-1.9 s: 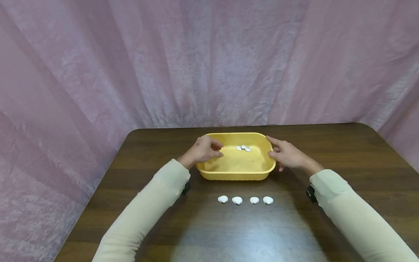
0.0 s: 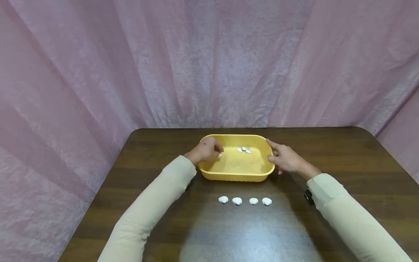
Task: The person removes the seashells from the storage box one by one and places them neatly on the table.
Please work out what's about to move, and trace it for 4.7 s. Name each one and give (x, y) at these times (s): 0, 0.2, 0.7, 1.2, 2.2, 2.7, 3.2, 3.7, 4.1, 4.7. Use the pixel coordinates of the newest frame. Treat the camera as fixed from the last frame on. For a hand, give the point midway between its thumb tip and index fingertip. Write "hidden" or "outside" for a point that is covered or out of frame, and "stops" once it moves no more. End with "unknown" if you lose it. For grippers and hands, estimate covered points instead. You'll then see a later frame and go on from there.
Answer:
small white seashell: (220, 155) (220, 155) (220, 157) (218, 157) (219, 173) (218, 182) (218, 192) (214, 198) stops
left hand: (220, 153) (220, 154) (219, 155) (217, 155) (218, 172) (219, 182) (219, 192) (214, 200) stops

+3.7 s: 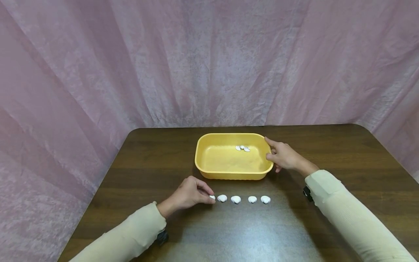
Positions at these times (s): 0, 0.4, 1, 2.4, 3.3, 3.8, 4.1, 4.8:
left hand: (212, 199) (209, 199) (209, 200) (235, 149) (236, 145) (237, 151) stops

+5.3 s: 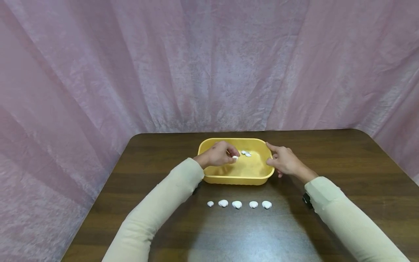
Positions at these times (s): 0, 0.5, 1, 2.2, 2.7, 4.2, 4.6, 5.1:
small white seashell: (210, 204) (210, 204) (210, 204) hidden hidden hidden (211, 202) (217, 212)
small white seashell: (235, 157) (231, 156) (228, 160) (237, 213) stops
left hand: (235, 159) (232, 157) (228, 162) (235, 215) (236, 216) (215, 206) (209, 203) (215, 212)

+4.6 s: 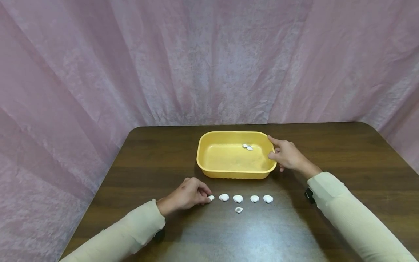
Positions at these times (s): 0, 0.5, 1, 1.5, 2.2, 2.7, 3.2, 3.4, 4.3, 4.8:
small white seashell: (211, 197) (217, 207) (226, 209) stops
left hand: (210, 199) (216, 207) (224, 211) (223, 205) (220, 154) (222, 149) (208, 142) (204, 143) (201, 143) unknown
right hand: (267, 145) (267, 145) (267, 145) (267, 145) (256, 139) (247, 145) (247, 151) (247, 151) (251, 146) unknown

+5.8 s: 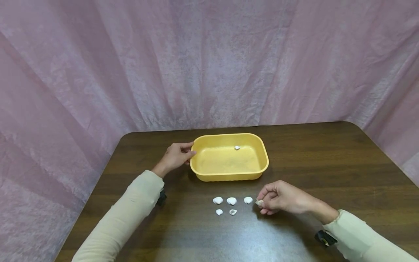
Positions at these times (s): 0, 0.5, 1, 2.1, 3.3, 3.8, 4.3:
white seashell with tan inside: (259, 202) (257, 206) (254, 211) (251, 213) stops
right hand: (257, 203) (253, 206) (250, 213) (249, 187) (235, 149) stops

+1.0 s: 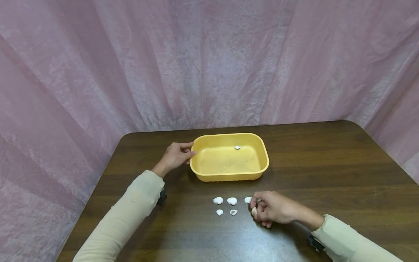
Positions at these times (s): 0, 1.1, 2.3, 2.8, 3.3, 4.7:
right hand: (251, 213) (249, 187) (235, 149) stops

